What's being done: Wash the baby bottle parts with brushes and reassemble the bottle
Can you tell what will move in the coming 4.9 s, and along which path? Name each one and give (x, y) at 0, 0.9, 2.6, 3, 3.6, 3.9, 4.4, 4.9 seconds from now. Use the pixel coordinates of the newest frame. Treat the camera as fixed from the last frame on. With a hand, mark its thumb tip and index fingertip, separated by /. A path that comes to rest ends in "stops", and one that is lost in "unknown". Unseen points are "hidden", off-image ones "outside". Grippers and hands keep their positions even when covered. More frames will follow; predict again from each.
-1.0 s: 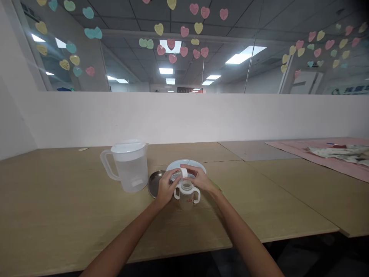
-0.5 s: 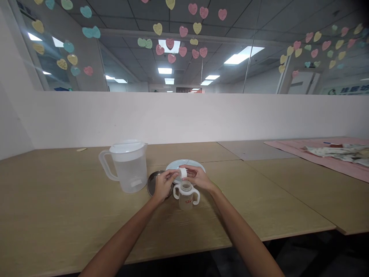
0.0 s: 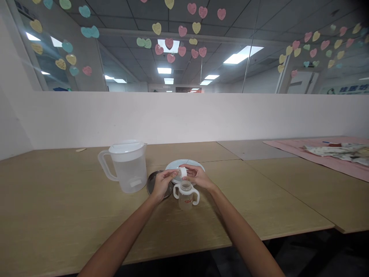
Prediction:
translucent plastic pitcher with lid: (129, 167) (129, 167) hidden hidden (146, 166) stops
white bottle collar ring: (183, 172) (187, 165) (188, 177) stops
clear silicone bottle nipple: (176, 174) (168, 166) hidden hidden hidden hidden hidden hidden
left hand: (178, 173)/(178, 171) (168, 167)/(169, 170) unknown
right hand: (183, 179)/(180, 167) (189, 170)/(187, 160) (199, 169)/(198, 171) (200, 168)/(198, 171) (208, 166)/(205, 166) (211, 174)/(211, 174) stops

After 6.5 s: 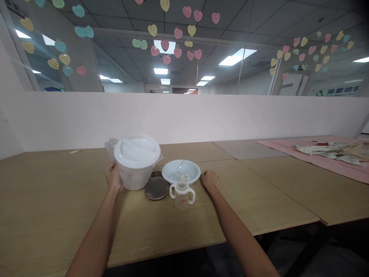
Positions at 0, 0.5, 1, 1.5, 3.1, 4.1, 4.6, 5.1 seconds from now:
translucent plastic pitcher with lid: (146, 168) (152, 171) (152, 171) (152, 171) (126, 167) stops
yellow sponge bottle brush: hidden hidden hidden hidden hidden (200, 165) (197, 153) (180, 165)
bottle straw with disc and white weight: hidden hidden hidden hidden hidden (179, 171) (169, 165) (166, 166)
right hand: (206, 175)/(205, 176) (205, 175)/(205, 176) (205, 175)/(205, 176) (205, 174)/(205, 176) (202, 175)/(204, 177) (204, 173)/(204, 175) (202, 167)/(201, 164) (194, 172)/(189, 168)

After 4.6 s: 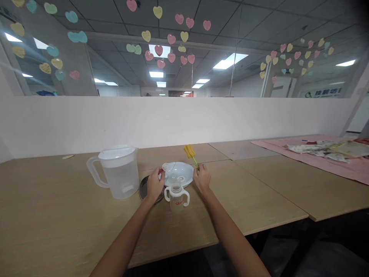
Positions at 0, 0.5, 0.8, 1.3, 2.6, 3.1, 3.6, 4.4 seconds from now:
yellow sponge bottle brush: (192, 155) (176, 167) (176, 168) (179, 164) (175, 172) (183, 166) (183, 174) (174, 169)
bottle straw with disc and white weight: (164, 168) (162, 169) (162, 170) (161, 169) (153, 166) (145, 164) (148, 175) hidden
left hand: (164, 171)/(165, 170) (162, 173)/(163, 170) (161, 172)/(164, 175) (163, 172)/(164, 171) (156, 167)/(158, 166) (147, 167)/(149, 164) (151, 180)/(153, 177) (163, 175)/(163, 167)
right hand: (197, 169)/(197, 166) (189, 174)/(185, 170) (190, 175)/(185, 172) (191, 172)/(187, 169) (189, 172)/(184, 171) (196, 170)/(193, 168) (196, 171)/(193, 173) (190, 171)/(184, 170)

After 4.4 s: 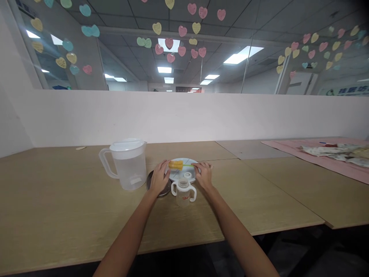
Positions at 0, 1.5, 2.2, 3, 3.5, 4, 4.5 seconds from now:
yellow sponge bottle brush: (181, 165) (183, 167) (184, 167) (192, 158) (193, 163) (191, 164) (190, 161)
clear dome bottle cap: (172, 165) (176, 167) (176, 167) (159, 166) (159, 170) (154, 174) (154, 174)
left hand: (170, 170)/(170, 162) (174, 170)/(174, 162) (174, 170)/(175, 161) (157, 170)/(162, 161) (158, 173)/(164, 166) (180, 175)/(181, 176) (176, 171)/(176, 168)
right hand: (196, 167)/(191, 166) (197, 168)/(193, 168) (198, 168)/(194, 167) (203, 165)/(201, 163) (204, 167)/(201, 166) (203, 165)/(200, 166) (204, 164)/(201, 163)

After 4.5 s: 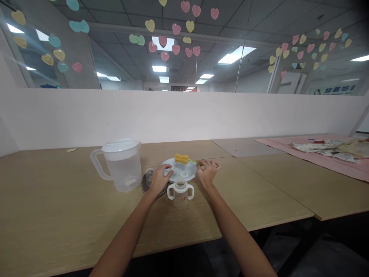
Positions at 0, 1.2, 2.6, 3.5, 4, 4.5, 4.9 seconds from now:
yellow sponge bottle brush: (186, 160) (182, 169) (181, 167) (183, 166) (192, 161) (191, 166) (189, 171)
clear silicone bottle nipple: (168, 168) (167, 169) (166, 167) (166, 168) (157, 174) (157, 176) hidden
left hand: (172, 171)/(172, 168) (168, 169)/(170, 164) (167, 169)/(167, 165) (168, 169)/(168, 166) (158, 173)/(157, 175) (158, 176)/(157, 175) (155, 173)/(158, 171)
right hand: (200, 163)/(197, 162) (198, 168)/(194, 168) (196, 169)/(193, 169) (195, 165)/(195, 167) (205, 163)/(204, 166) (202, 161)/(204, 167) (196, 164)/(198, 169)

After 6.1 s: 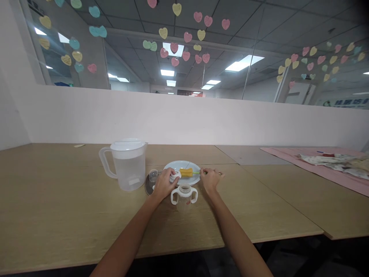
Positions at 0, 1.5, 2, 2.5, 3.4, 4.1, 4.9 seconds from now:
white bottle collar ring: (175, 176) (162, 176) (163, 179) (162, 179) hidden (163, 179) (164, 179)
left hand: (177, 177)/(175, 175) (163, 177)/(162, 170) (166, 180)/(165, 177) (165, 179)/(163, 177) unknown

